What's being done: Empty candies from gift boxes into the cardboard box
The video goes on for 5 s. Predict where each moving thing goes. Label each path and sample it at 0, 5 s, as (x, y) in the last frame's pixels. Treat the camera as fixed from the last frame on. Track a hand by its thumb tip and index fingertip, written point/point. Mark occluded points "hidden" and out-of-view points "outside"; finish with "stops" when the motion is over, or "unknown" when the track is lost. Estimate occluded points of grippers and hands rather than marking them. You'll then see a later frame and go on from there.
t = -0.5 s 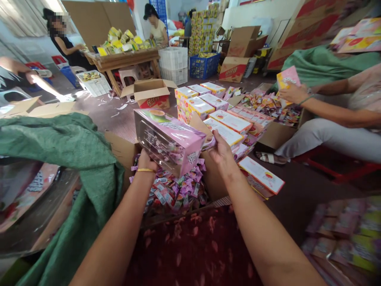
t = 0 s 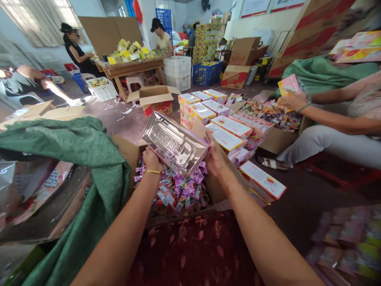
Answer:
left hand: (151, 147)/(152, 148) (158, 206)/(160, 193)
right hand: (211, 142)/(207, 134) (172, 173)/(173, 157)

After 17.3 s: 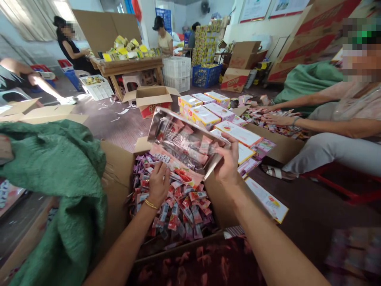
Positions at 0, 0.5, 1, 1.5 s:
pink gift box with red fruit print: (186, 145) (166, 147) (177, 153) (182, 138)
right hand: (220, 148)/(224, 137) (205, 159)/(204, 144) (213, 153)/(213, 139) (220, 150)/(220, 136)

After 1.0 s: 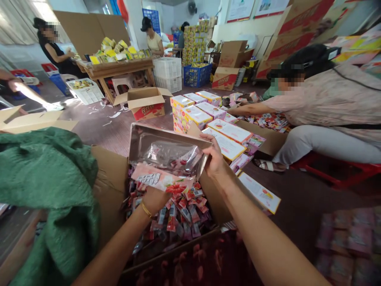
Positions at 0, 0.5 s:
pink gift box with red fruit print: (168, 154) (172, 139)
left hand: (169, 188)/(173, 182) (168, 176)/(167, 174)

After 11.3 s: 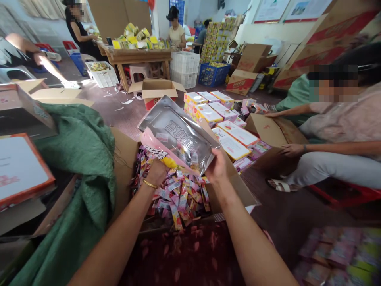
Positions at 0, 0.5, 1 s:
pink gift box with yellow fruit print: (177, 137) (165, 165) (186, 142)
right hand: (211, 149)/(207, 145) (201, 155)/(200, 144) (220, 148)/(221, 140)

